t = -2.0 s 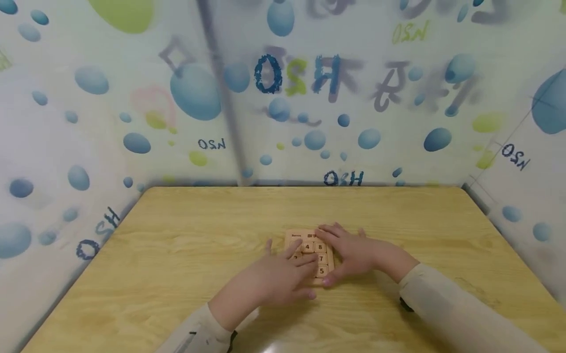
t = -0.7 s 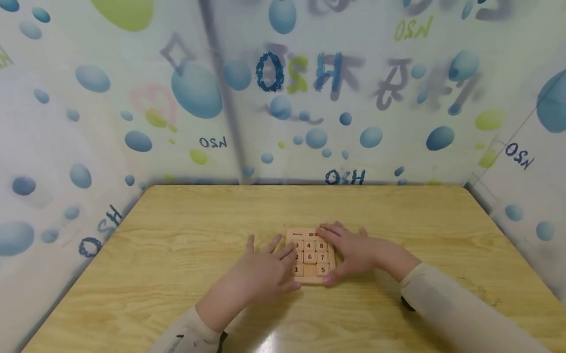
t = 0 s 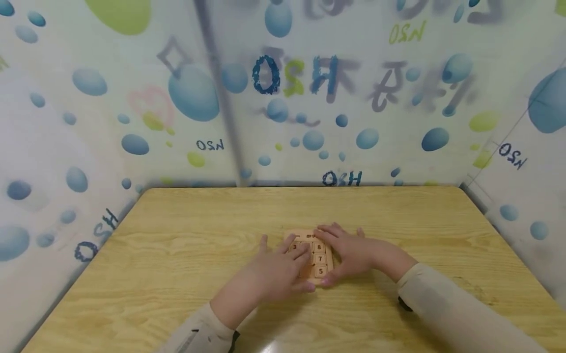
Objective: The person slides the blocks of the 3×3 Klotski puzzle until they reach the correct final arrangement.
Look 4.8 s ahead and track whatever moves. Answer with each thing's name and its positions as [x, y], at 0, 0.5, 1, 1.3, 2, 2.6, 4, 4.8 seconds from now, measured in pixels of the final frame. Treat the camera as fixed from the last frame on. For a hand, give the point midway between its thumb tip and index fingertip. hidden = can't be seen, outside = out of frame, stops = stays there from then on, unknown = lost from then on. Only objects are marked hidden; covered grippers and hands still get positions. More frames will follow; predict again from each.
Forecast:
wooden tile numbered 5: [321, 271] [316, 271] [312, 271] [310, 271] stops
left hand: [311, 270] [323, 287] [312, 287] [324, 277] [295, 263] [311, 262] [315, 266] [303, 263]

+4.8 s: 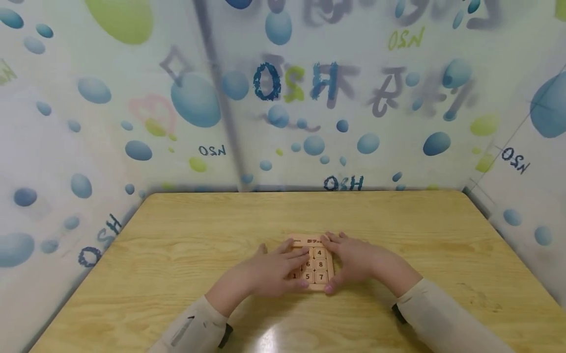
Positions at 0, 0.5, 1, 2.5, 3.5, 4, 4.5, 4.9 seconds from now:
wooden tile numbered 4: [319, 253] [319, 253] [319, 253] [319, 253] [319, 253] [319, 253] [319, 265] [319, 265]
wooden tile numbered 5: [308, 277] [308, 277] [308, 277] [296, 274] hidden hidden hidden hidden
left hand: [304, 268] [291, 280] [297, 288] [305, 298] [321, 290] [332, 290] [330, 289] [323, 270]

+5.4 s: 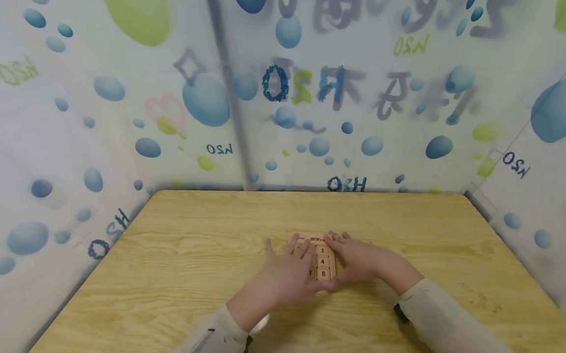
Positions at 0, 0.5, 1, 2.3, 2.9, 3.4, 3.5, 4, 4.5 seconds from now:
wooden tile numbered 6: [311, 261] [311, 261] [311, 261] [311, 261] [311, 261] [311, 261] [311, 261] [298, 261] [298, 261]
left hand: [318, 264] [313, 265] [304, 281] [299, 296] [301, 300] [302, 294] [304, 287] [303, 280] [323, 284]

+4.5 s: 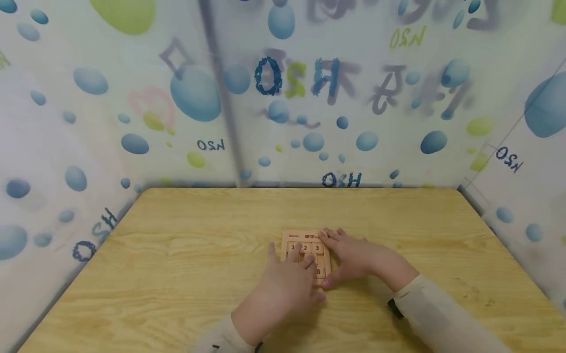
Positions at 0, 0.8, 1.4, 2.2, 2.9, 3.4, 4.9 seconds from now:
wooden tile numbered 6: [293, 259] [292, 258] [292, 258] [292, 258] [303, 260] [305, 265] [305, 265]
wooden tile numbered 8: [318, 272] [317, 261] stops
left hand: [318, 282] [323, 289] [321, 292] [311, 294] [309, 287] [304, 289] [313, 288]

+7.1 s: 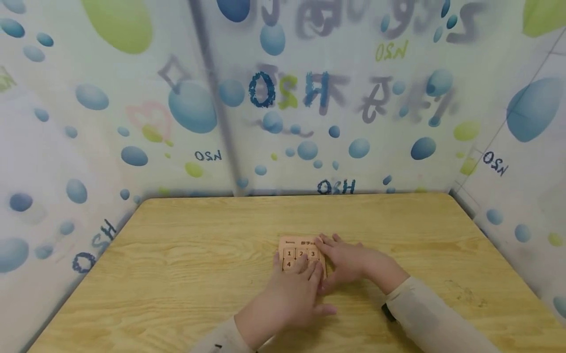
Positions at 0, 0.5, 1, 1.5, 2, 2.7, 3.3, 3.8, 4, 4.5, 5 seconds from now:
left hand: [327, 287] [324, 288] [325, 303] [310, 284] [290, 290] [288, 296] stops

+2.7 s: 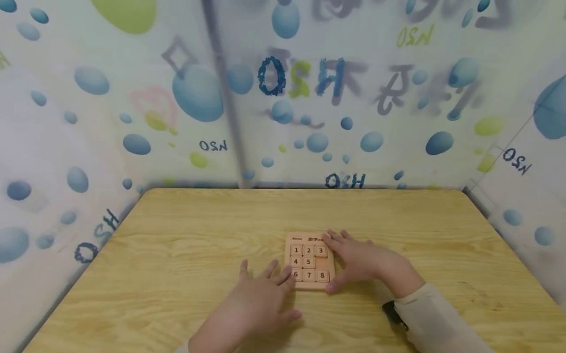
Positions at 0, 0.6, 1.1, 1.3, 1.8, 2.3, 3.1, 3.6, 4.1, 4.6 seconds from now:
wooden tile numbered 8: [323, 276] [323, 276] [323, 276] [323, 276] [323, 276] [323, 276] [323, 276] [323, 276] [322, 275] [323, 262]
left hand: [296, 295] [295, 295] [295, 295] [295, 295] [296, 295] [296, 297] [293, 291] [295, 288] [324, 305] [317, 298]

